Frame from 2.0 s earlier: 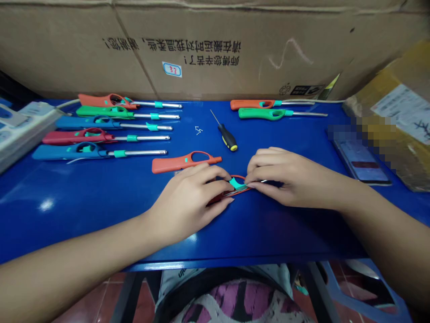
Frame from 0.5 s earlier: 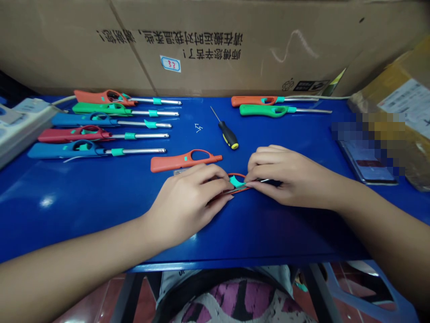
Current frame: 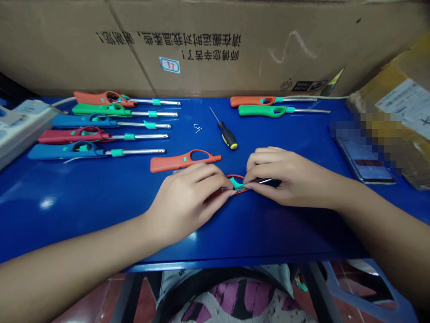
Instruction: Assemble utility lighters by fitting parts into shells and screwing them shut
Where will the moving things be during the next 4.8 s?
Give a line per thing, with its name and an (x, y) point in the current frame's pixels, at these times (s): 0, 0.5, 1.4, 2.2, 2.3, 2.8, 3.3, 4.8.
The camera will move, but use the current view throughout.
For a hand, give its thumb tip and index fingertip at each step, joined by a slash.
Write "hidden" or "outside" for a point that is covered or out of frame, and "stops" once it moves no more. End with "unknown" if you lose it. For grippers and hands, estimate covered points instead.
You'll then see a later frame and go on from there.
left hand: (232, 194)/(231, 191) (238, 207)/(239, 205) (238, 207)/(235, 199) (217, 192)/(222, 184) (218, 192)/(222, 186) (220, 191)/(222, 185) (221, 194)/(223, 188) (218, 194)/(226, 177)
right hand: (249, 184)/(247, 190) (250, 187)/(246, 193) (245, 189)/(243, 192) (250, 184)/(247, 191) (250, 184)/(249, 191) (247, 180)/(246, 184) (237, 190)/(237, 186) (243, 183)/(241, 169)

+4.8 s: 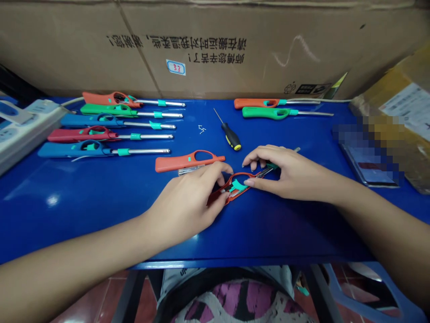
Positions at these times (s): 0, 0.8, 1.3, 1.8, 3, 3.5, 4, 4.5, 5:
orange lighter body with green trigger and metal nozzle: (240, 186) (240, 181) (247, 178) (245, 175) (247, 175) stops
clear fuel tank: (191, 170) (191, 170) (191, 170) (191, 170) (191, 170) (191, 170) (200, 164) (193, 166) (219, 171)
left hand: (222, 194)/(230, 177) (232, 189)/(234, 186) (233, 189)/(241, 170) (229, 187)/(243, 180) (230, 190)/(242, 183) (230, 188)/(243, 181) (212, 165)/(219, 154) (199, 170)/(194, 157) (220, 175)/(223, 169)
right hand: (247, 183)/(245, 170) (240, 189)/(245, 185) (251, 185)/(252, 179) (257, 174)/(252, 167) (248, 180)/(241, 169) (251, 178)/(240, 168) (247, 182)/(242, 181) (251, 181)/(249, 180) (250, 184)/(250, 182)

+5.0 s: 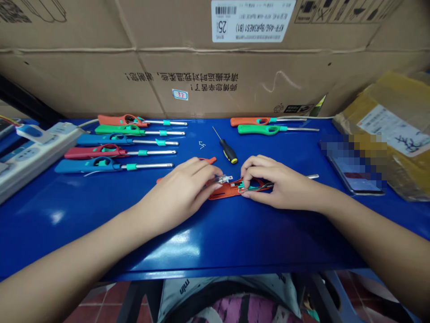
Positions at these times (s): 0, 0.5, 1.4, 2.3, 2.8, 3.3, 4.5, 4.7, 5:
clear fuel tank: (218, 182) (215, 187) (218, 184) (222, 193) stops
left hand: (219, 186)/(222, 180) (219, 178)/(229, 186) (228, 191)/(231, 186) (231, 196)/(235, 193) stops

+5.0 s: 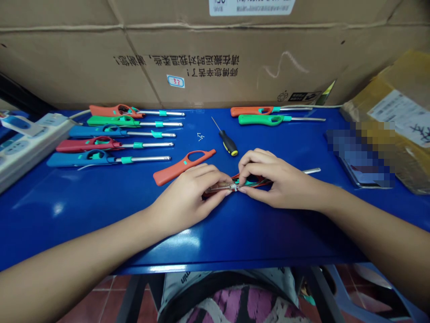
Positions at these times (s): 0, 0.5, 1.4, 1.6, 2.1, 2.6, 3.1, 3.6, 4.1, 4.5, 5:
left hand: (230, 193)/(235, 186) (229, 192)/(239, 187) (229, 199)/(230, 178) (227, 196)/(231, 184) (227, 197)/(233, 184) (228, 189)/(233, 183) (226, 190)/(233, 184) (221, 187)/(232, 181) (222, 185)/(230, 180) (220, 186)/(241, 182) (222, 191)/(242, 185)
right hand: (243, 189)/(243, 189) (242, 192)/(241, 191) (243, 183)/(242, 185) (243, 182)/(243, 185) (241, 184)/(241, 185) (241, 183)/(240, 187) (240, 183)/(237, 180) (249, 171)/(246, 168) (249, 182)/(256, 180) (251, 172)/(253, 175) (257, 178)/(255, 178)

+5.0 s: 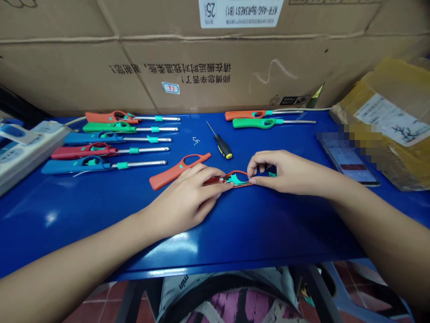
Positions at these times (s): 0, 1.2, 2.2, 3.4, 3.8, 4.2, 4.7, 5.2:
orange lighter shell cover: (179, 169) (179, 169) (177, 168) (188, 179) (188, 172) (189, 164) (224, 180) (228, 182)
clear fuel tank: hidden hidden (215, 188) (208, 192) (208, 191) (207, 192) hidden hidden
left hand: (217, 193)/(237, 187) (217, 191)/(236, 172) (188, 169)/(185, 159) (191, 177)/(187, 169) unknown
right hand: (251, 180)/(250, 180) (254, 178)/(254, 177) (245, 194)/(240, 177) (235, 194)/(231, 180) (236, 194)/(231, 181) (236, 183)/(230, 157) (243, 185)/(234, 165) (242, 189)/(237, 175)

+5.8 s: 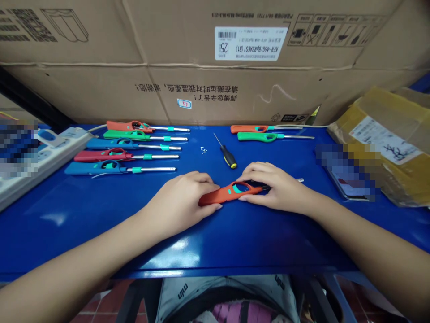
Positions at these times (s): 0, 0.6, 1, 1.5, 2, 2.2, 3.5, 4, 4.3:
orange lighter body with green trigger and metal nozzle: (242, 191) (240, 189) (239, 189) (239, 190) (239, 190) (239, 191) (240, 183) (243, 190) (241, 180)
orange lighter shell cover: (230, 192) (229, 190) (228, 190) (229, 190) (231, 187) (231, 188) (232, 179) (234, 188) (233, 179)
left hand: (218, 205)/(220, 196) (215, 202)/(217, 197) (215, 201)/(216, 194) (215, 204)/(215, 195) (219, 196)/(222, 189) (228, 198)/(223, 199) (228, 179)/(231, 174) (230, 199)/(235, 187) (224, 190)/(229, 179)
right hand: (242, 198)/(237, 186) (241, 197)/(234, 183) (242, 196)/(234, 182) (241, 198)/(236, 184) (246, 194)/(237, 185) (247, 192)/(242, 187) (249, 189)/(239, 172) (249, 190)/(244, 188) (253, 184)/(244, 174)

